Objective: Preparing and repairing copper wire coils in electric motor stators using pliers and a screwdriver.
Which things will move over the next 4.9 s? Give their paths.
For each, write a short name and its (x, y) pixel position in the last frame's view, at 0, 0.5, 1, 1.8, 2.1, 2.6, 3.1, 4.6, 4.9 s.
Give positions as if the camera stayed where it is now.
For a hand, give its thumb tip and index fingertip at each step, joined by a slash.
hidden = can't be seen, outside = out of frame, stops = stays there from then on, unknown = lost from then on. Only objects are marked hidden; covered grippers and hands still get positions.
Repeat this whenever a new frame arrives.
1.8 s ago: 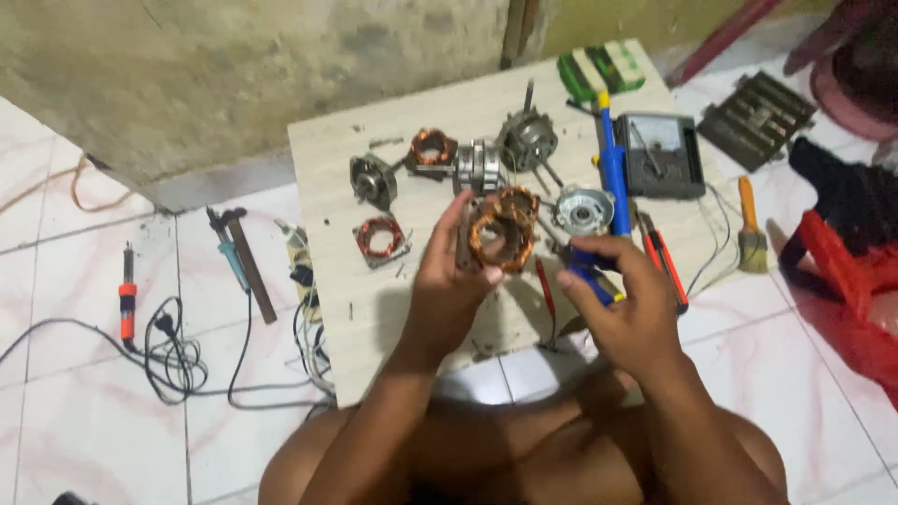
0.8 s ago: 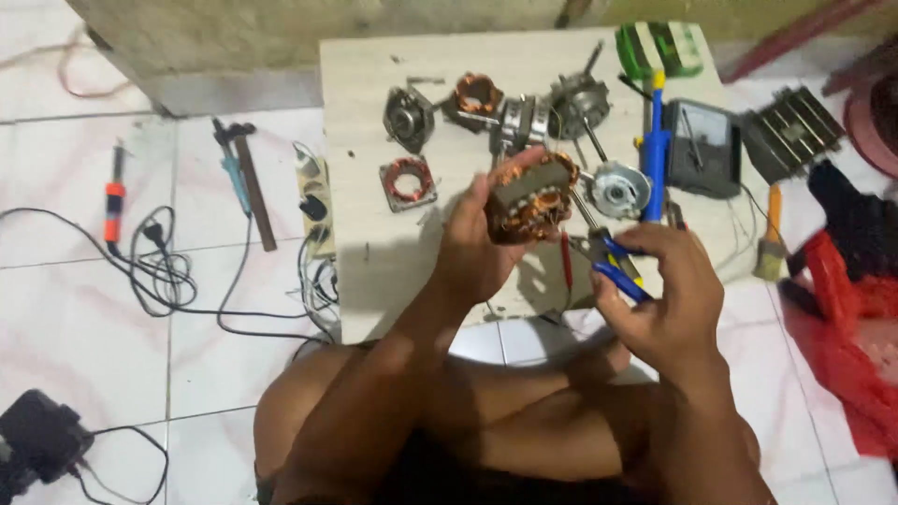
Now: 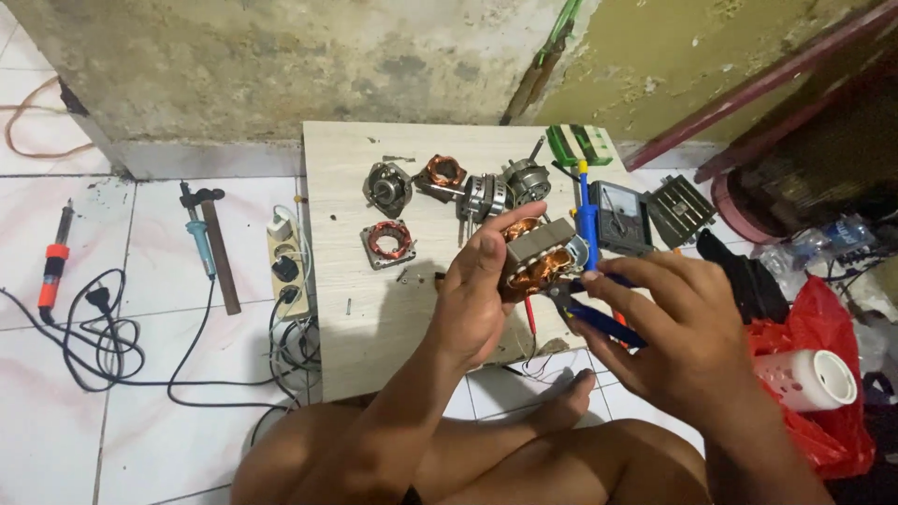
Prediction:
copper-wound motor stator: (539, 255) (553, 265) (534, 259) (469, 237) (448, 230) (461, 247) (498, 311) (490, 287) (489, 284)
blue-handled cutting pliers: (589, 310) (594, 313) (603, 326) (571, 276) (544, 291) (544, 292) (544, 295) stops
left hand: (487, 236)/(539, 207) (505, 249)/(553, 219) (490, 256)/(527, 208) unknown
right hand: (584, 322)/(588, 278) (593, 330)/(593, 286) (590, 349)/(600, 316) (581, 280)/(583, 266) (553, 304)/(550, 291) (547, 300)/(546, 291) (531, 302)/(538, 283) (532, 306)/(539, 283) (535, 306)/(539, 293)

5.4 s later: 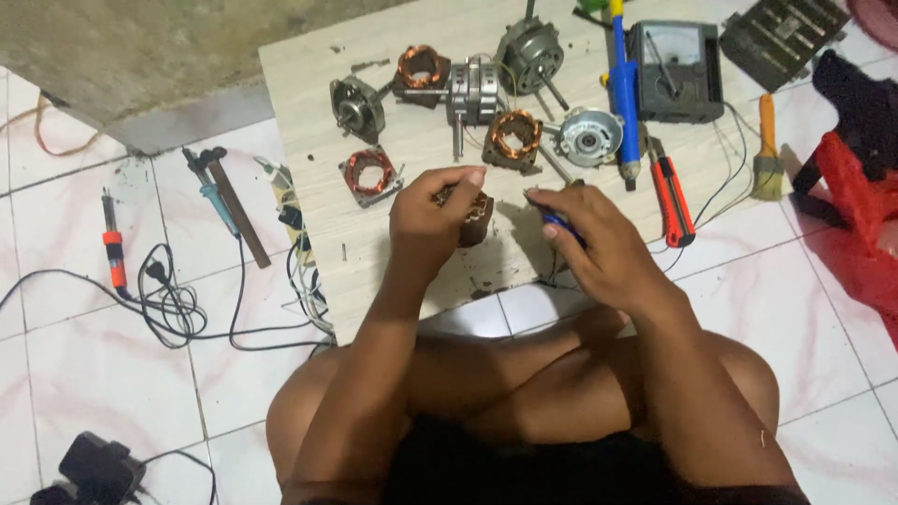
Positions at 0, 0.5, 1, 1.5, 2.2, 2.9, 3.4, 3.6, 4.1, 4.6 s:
copper-wound motor stator: (469, 215) (453, 172) (479, 186) (490, 184) (498, 186) (498, 186) (498, 185) (498, 185) (498, 184) (490, 181)
blue-handled cutting pliers: (556, 220) (563, 202) (568, 228) (563, 224) (567, 221) (567, 222) (567, 222) (567, 222) (562, 221) (572, 225)
left hand: (476, 173)/(477, 168) (411, 152)/(454, 165) (432, 160)/(473, 135) (444, 165)/(498, 163) (455, 165)/(496, 164) (456, 162)/(487, 157) (453, 159)/(484, 157) (454, 160)/(486, 157) (455, 163)/(486, 160) (443, 157)/(490, 157)
right hand: (553, 226)/(531, 193) (571, 220)/(551, 175) (544, 228)/(556, 186) (544, 225)/(556, 184) (548, 221)/(554, 181) (542, 224)/(554, 180) (543, 222)/(557, 181) (542, 223)/(556, 182) (544, 222)/(548, 189) (547, 228)/(560, 190)

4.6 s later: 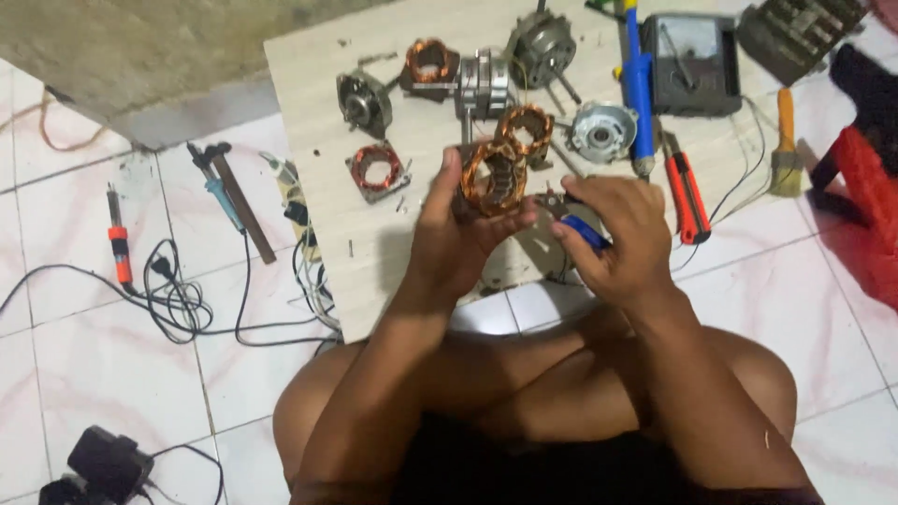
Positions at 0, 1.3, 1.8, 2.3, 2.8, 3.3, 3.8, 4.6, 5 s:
copper-wound motor stator: (492, 177) (497, 184) (498, 185) (498, 181) (490, 184) (482, 191) stops
left hand: (443, 153)/(493, 152) (441, 148)/(513, 167) (454, 153)/(489, 140) (461, 159)/(484, 140) (453, 165)/(487, 144) (437, 156)/(473, 190) stops
right hand: (551, 225)/(564, 187) (545, 228)/(549, 204) (542, 224)/(551, 188) (556, 225)/(563, 196) (543, 227)/(562, 189) (531, 229)/(553, 191) stops

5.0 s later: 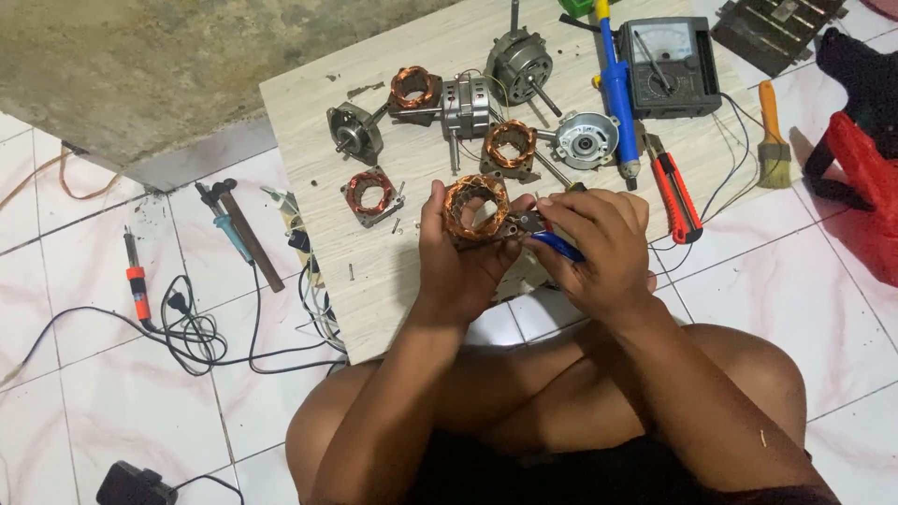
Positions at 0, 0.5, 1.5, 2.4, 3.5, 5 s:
copper-wound motor stator: (477, 210) (476, 211) (470, 227) (452, 228) (465, 228) (480, 230)
blue-handled cutting pliers: (551, 237) (552, 233) (546, 259) (535, 251) (538, 251) (547, 250)
left hand: (428, 181)/(471, 206) (427, 179)/(472, 200) (466, 251)/(465, 190) (451, 250)/(459, 192) (418, 220)/(451, 176) (435, 224)/(466, 181)
right hand: (524, 235)/(536, 201) (529, 232)/(538, 204) (548, 240)/(527, 236) (523, 266)/(515, 235) (521, 255)/(534, 218) (530, 251)/(535, 222)

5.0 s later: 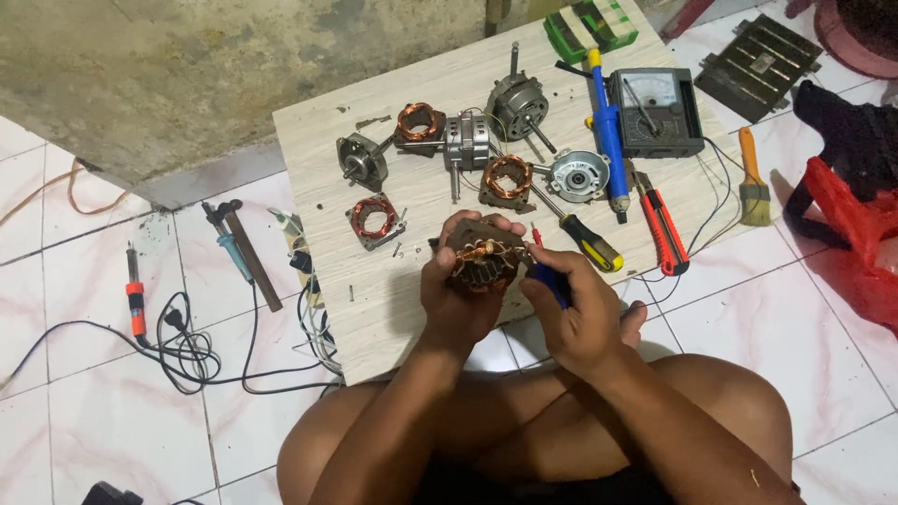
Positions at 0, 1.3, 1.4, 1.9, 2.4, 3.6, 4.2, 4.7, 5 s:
copper-wound motor stator: (484, 257) (482, 233) (483, 233) (484, 233) (488, 232) (491, 226) (486, 226) (472, 223) (480, 231)
blue-handled cutting pliers: (547, 278) (553, 270) (551, 269) (545, 270) (546, 270) (562, 253) (557, 255) (559, 253) (550, 265)
left hand: (442, 250)/(472, 211) (455, 234)/(477, 183) (455, 233)/(481, 186) (456, 226)/(483, 184) (459, 227)/(486, 184) (477, 251)/(489, 186) (460, 226)/(482, 186) (441, 224)/(466, 182) (433, 220)/(471, 183)
right hand: (531, 278)/(536, 251) (530, 274)/(543, 240) (528, 274)/(540, 242) (529, 273)/(536, 245) (528, 271)/(535, 242) (542, 265)/(550, 240) (538, 268)/(546, 240) (542, 264)/(553, 233) (526, 267)/(540, 236)

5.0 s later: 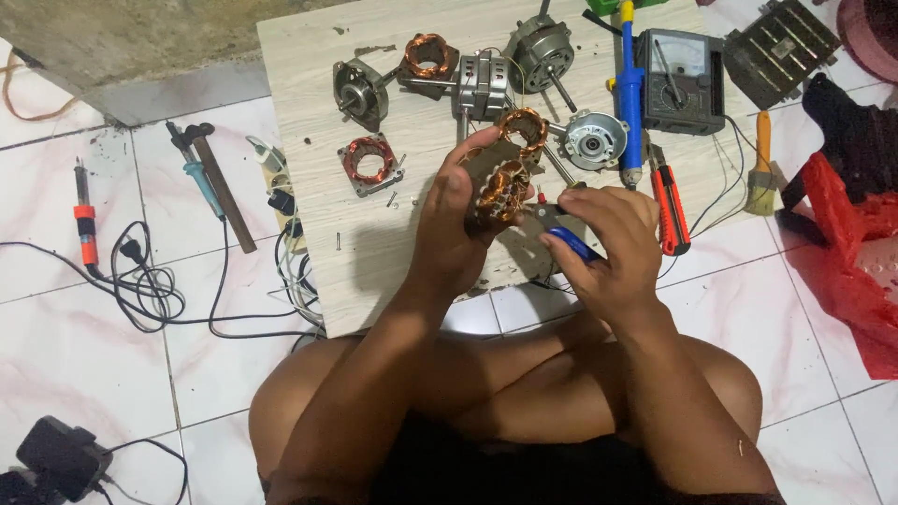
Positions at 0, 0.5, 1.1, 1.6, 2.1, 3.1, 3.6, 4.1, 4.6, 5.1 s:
copper-wound motor stator: (497, 188) (499, 192) (499, 190) (505, 192) (508, 192) (487, 181) (510, 205) (522, 215) (529, 204) (490, 192)
blue-handled cutting pliers: (565, 234) (563, 235) (566, 236) (569, 235) (565, 235) (591, 225) (592, 230) (585, 227) (604, 207) (579, 215)
left hand: (449, 169)/(490, 132) (447, 163)/(494, 135) (443, 164)/(490, 133) (460, 162)/(505, 139) (473, 168)/(505, 144) (440, 150)/(491, 151) (483, 169)/(506, 158) (498, 172)/(518, 176) (548, 230)/(516, 165) (482, 180)/(506, 173)
right hand: (538, 233)/(560, 201) (538, 234)/(557, 205) (546, 234)/(563, 209) (547, 232)/(560, 204) (546, 232)/(558, 210) (555, 224)/(567, 186) (548, 220)/(570, 216) (560, 220)/(571, 206) (572, 219)/(582, 198) (567, 217)/(583, 179)

